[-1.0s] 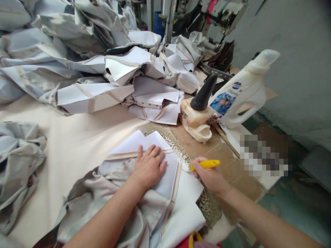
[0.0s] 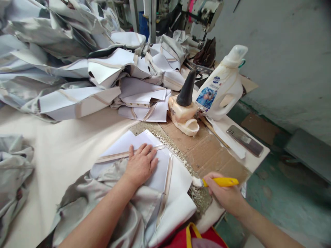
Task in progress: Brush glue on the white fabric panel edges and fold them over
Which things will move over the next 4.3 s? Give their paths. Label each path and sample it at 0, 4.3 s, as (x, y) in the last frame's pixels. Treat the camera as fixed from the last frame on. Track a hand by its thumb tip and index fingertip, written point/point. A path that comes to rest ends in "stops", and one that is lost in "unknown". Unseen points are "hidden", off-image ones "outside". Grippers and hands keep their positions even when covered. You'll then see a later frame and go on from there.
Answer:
white fabric panel with grey lining: (73, 102) (102, 181)
left hand: (156, 158)/(157, 151) (135, 207)/(137, 211)

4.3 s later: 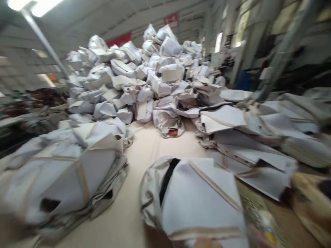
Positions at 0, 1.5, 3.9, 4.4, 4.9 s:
white fabric panel with grey lining: (194, 200) hidden (212, 225) (213, 230) (215, 239)

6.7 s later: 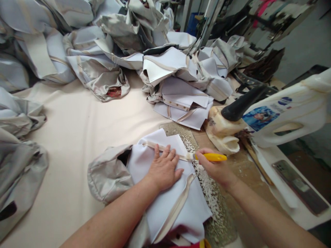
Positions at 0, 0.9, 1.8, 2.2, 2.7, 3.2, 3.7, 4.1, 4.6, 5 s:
yellow-handled glue brush: (209, 157) (216, 177) (238, 230) (245, 238) (226, 191) (218, 177) (197, 138) (209, 127) (277, 167) (277, 171)
white fabric panel with grey lining: (153, 183) (152, 186) (148, 182) (146, 181) (150, 182) (153, 182) (159, 176) (158, 179) (108, 133) (154, 183)
left hand: (183, 170)/(180, 157) (183, 170)/(180, 157) (183, 169)/(181, 157) (184, 169)/(181, 158) (183, 169)/(180, 158) (184, 169)/(181, 157) (158, 136)/(153, 131) (154, 141)/(153, 141) (101, 102)/(113, 88) (191, 241)/(188, 239)
right hand: (197, 154)/(197, 161) (204, 172)/(206, 179) (221, 217)/(226, 233) (227, 222)/(229, 236) (213, 185)/(213, 194) (205, 170)/(205, 178) (190, 137)/(189, 142) (199, 122)/(196, 126) (260, 155)/(253, 151) (259, 158)/(252, 158)

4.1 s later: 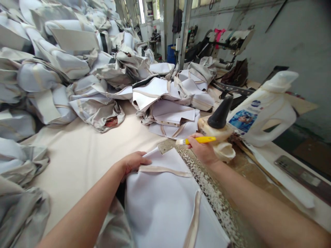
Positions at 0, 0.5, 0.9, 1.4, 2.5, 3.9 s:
yellow-handled glue brush: (199, 140) (263, 169) (267, 173) (211, 155) (189, 146) (201, 158)
white fabric panel with grey lining: (163, 203) (105, 172) (159, 209) (160, 201) (159, 198) (160, 202)
left hand: (152, 164)/(153, 163) (97, 154)/(106, 136) outside (190, 185)/(184, 169) stops
right hand: (189, 138)/(188, 141) (244, 160)/(240, 157) (246, 163)/(243, 163) (199, 153)/(198, 155) (182, 147)/(182, 150) (194, 157)/(196, 162)

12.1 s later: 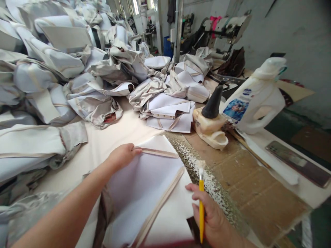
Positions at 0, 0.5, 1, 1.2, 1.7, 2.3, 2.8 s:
yellow-handled glue brush: (201, 203) (214, 198) (239, 134) (233, 132) (255, 134) (250, 148) (248, 154)
white fabric panel with grey lining: (145, 196) (155, 190) (161, 181) (162, 181) (162, 183) (161, 184) (157, 194)
left hand: (140, 149)/(134, 155) (178, 165)/(175, 153) (176, 165)/(174, 154) (176, 165)/(173, 154) (175, 164)/(173, 155) (163, 153)/(165, 145) (162, 156)/(167, 148)
right hand: (198, 206)/(192, 200) (210, 199)/(205, 194) (230, 132)/(229, 135) (226, 132)/(226, 136) (243, 132)/(242, 136) (239, 145)/(237, 142) (236, 154)/(233, 149)

